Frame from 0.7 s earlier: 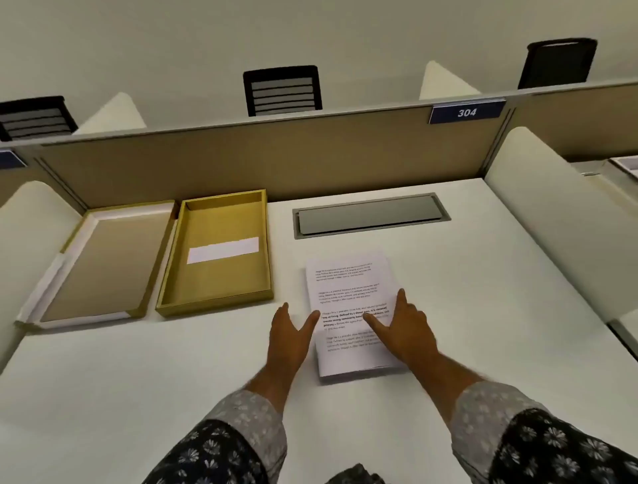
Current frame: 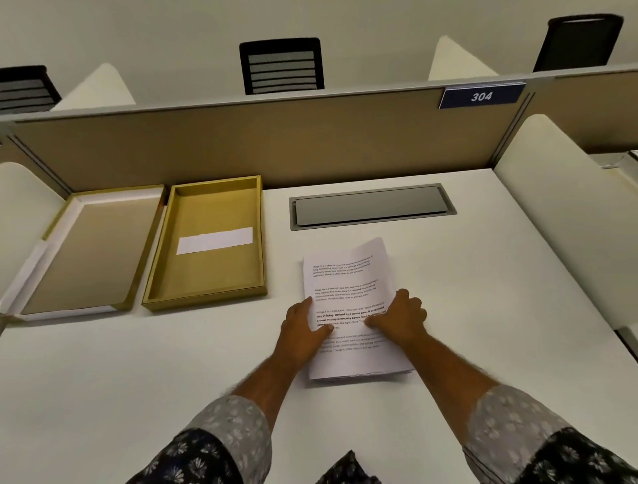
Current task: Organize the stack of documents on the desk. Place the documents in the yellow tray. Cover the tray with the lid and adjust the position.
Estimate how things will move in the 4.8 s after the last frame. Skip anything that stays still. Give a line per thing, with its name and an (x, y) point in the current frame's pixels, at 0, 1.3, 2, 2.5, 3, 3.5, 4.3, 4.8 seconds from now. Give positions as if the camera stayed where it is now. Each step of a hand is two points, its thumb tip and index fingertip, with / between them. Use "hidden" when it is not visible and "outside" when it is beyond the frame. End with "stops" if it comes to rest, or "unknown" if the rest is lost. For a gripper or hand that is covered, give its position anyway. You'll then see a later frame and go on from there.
stack of printed documents: (352, 309) (377, 294) (362, 292) (202, 222) (183, 231) (172, 229) (154, 231) (154, 231)
yellow box lid with white panel: (92, 251) (92, 251) (92, 251) (92, 251) (92, 251) (92, 251) (87, 251) (170, 211)
left hand: (331, 324)/(307, 298) (338, 312)/(324, 288) (328, 329)/(324, 317) (204, 277)/(193, 253) (190, 269)/(183, 252) (185, 267)/(179, 250) (97, 302)/(78, 309) (148, 305)/(132, 278)
right hand: (363, 319)/(394, 301) (402, 322)/(406, 290) (391, 332)/(385, 310) (256, 267)/(264, 240) (235, 255)/(242, 245) (230, 251)/(243, 242) (217, 290)/(225, 280) (209, 238)/(199, 252)

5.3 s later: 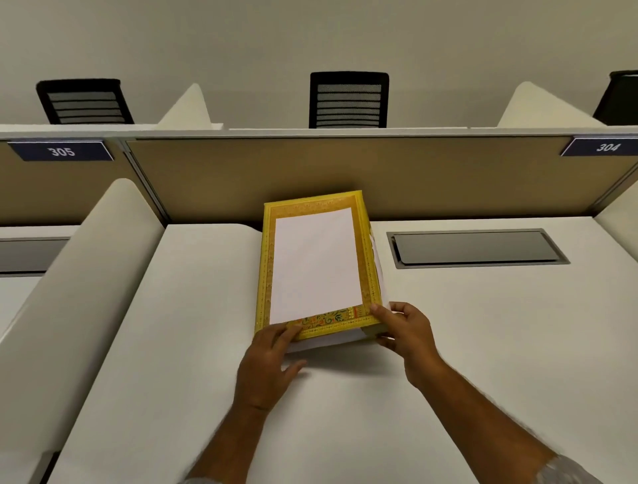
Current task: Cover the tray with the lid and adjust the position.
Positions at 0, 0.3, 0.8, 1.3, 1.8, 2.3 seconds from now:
yellow box lid with white panel: (316, 265) (318, 263) (320, 272) (321, 276) (320, 279) (319, 273)
left hand: (303, 359)/(295, 325) (270, 333)/(252, 318) (273, 328)/(262, 306) (268, 251)/(264, 252) (272, 246)/(264, 250) (275, 316)/(253, 302)
right hand: (374, 304)/(380, 307) (384, 304)/(387, 303) (382, 316)/(390, 309) (361, 255)/(365, 237) (357, 252)/(366, 232) (375, 310)/(391, 302)

